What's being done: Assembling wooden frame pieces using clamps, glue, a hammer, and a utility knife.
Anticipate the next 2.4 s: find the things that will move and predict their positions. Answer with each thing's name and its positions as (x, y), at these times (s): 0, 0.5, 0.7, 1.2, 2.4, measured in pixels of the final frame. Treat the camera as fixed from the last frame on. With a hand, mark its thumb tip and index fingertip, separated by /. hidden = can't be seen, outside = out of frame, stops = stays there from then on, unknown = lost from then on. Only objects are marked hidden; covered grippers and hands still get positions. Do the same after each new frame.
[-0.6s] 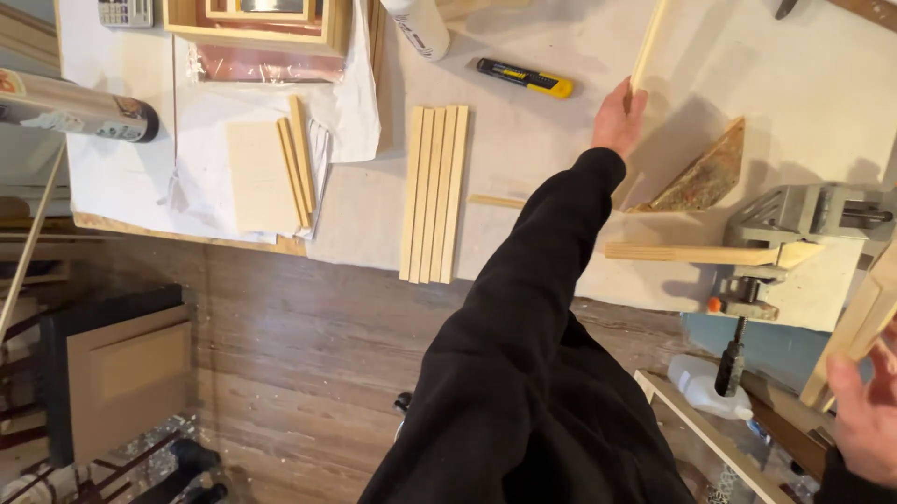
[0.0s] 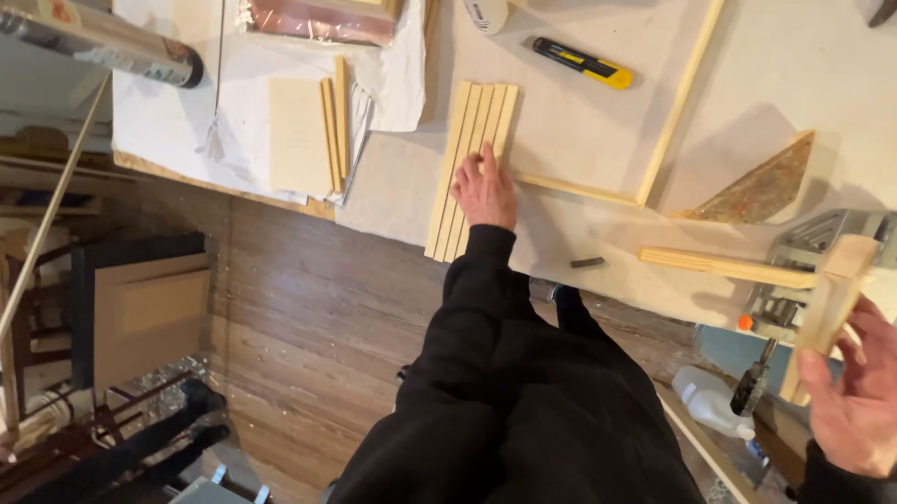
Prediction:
wooden sanding block: (827, 316) (743, 281) (738, 281) (720, 273) (493, 241)
L-shaped wooden frame piece: (496, 157) (491, 159) (490, 161) (344, 251) (390, 355)
left hand: (509, 170)/(493, 140) (497, 177)/(490, 158) (497, 172)/(488, 160) (372, 247)/(358, 224) (426, 335)/(391, 312)
right hand: (804, 349)/(844, 314) (731, 316)/(775, 274) (728, 319)/(769, 278) (711, 310)/(733, 263) (533, 287)/(490, 270)

